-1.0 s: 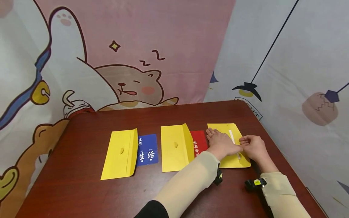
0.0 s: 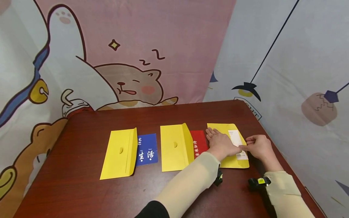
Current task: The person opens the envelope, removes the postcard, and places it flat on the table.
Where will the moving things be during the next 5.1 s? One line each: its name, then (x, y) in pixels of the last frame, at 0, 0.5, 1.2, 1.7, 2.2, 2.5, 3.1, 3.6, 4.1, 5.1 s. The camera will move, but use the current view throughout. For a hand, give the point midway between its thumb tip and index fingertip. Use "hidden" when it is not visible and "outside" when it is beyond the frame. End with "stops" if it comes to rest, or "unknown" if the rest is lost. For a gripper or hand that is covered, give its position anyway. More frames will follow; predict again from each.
white postcard: (237, 144) (239, 144) (241, 144) (243, 145) (245, 145) (249, 144) (260, 143) (257, 143) (254, 145) (253, 145)
right hand: (248, 145) (250, 144) (252, 144) (254, 144) (259, 143) (264, 142) (275, 141) (273, 142) (268, 143) (266, 140)

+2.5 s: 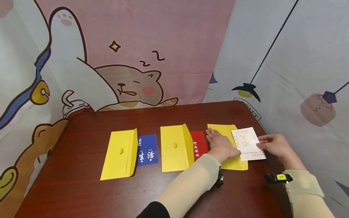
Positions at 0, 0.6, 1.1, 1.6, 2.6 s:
white postcard: (249, 144) (259, 143) (257, 144) (253, 145) (253, 146)
right hand: (263, 143) (275, 142) (273, 143) (268, 143) (265, 141)

